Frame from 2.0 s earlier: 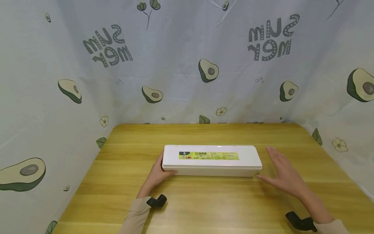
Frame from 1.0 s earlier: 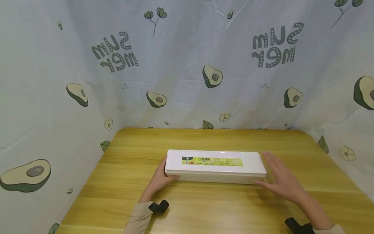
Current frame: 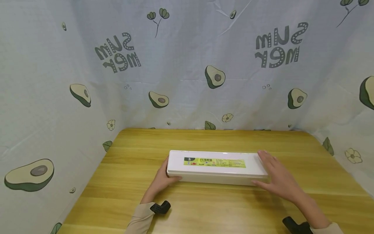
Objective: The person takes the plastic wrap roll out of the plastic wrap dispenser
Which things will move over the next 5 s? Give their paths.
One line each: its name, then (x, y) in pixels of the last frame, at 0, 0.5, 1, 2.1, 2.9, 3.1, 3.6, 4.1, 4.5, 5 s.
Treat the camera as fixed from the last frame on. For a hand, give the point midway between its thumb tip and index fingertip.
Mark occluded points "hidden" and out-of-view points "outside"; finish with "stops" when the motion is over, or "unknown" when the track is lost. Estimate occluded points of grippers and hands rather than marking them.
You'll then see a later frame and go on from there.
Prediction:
right hand: (262, 168) (258, 166) (253, 162) (240, 158) (234, 157) (233, 157) (228, 157) (222, 158) unknown

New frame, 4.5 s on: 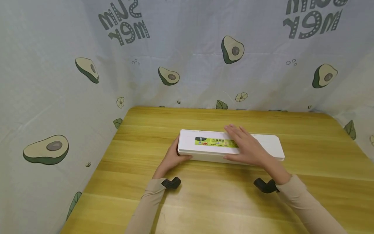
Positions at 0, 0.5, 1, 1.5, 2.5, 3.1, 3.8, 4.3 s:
white dispenser lid with green label: (230, 144) (230, 144) (230, 143) (231, 143) (235, 142) (241, 143) (251, 145) (257, 146)

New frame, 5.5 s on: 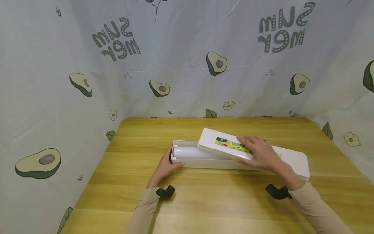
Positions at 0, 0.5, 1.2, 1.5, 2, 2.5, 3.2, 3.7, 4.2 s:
white dispenser lid with green label: (252, 150) (259, 150) (270, 150) (275, 150) (282, 149) (289, 149) (296, 150) (298, 149) (302, 150)
right hand: (245, 149) (251, 149) (262, 147) (266, 147) (273, 144) (278, 144) (286, 144) (288, 143) (291, 142)

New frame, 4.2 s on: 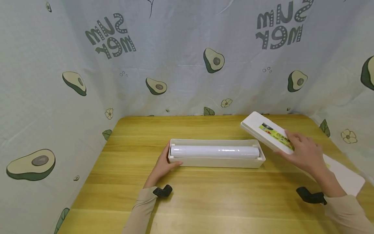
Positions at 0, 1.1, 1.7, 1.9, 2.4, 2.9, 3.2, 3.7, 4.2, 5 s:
white dispenser lid with green label: (299, 148) (299, 148) (304, 149) (308, 151) (315, 152) (320, 154) (324, 156) (331, 158) (336, 161) (343, 165)
right hand: (288, 140) (292, 139) (298, 140) (302, 142) (308, 144) (314, 145) (319, 147) (328, 149) (333, 150) (344, 154)

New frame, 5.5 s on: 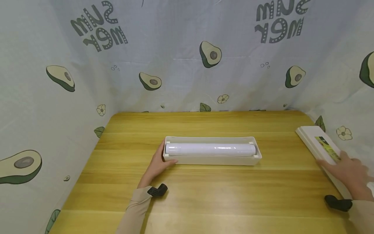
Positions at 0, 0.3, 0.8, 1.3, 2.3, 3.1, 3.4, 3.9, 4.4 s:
right hand: (343, 155) (344, 156) (343, 159) (343, 159) (330, 147) (321, 144) (316, 143) (307, 142) (301, 141)

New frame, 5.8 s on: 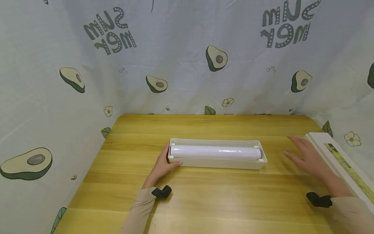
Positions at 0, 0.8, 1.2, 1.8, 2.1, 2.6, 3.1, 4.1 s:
right hand: (295, 144) (288, 143) (286, 142) (281, 142) (278, 142) (274, 141) (268, 142) (257, 143)

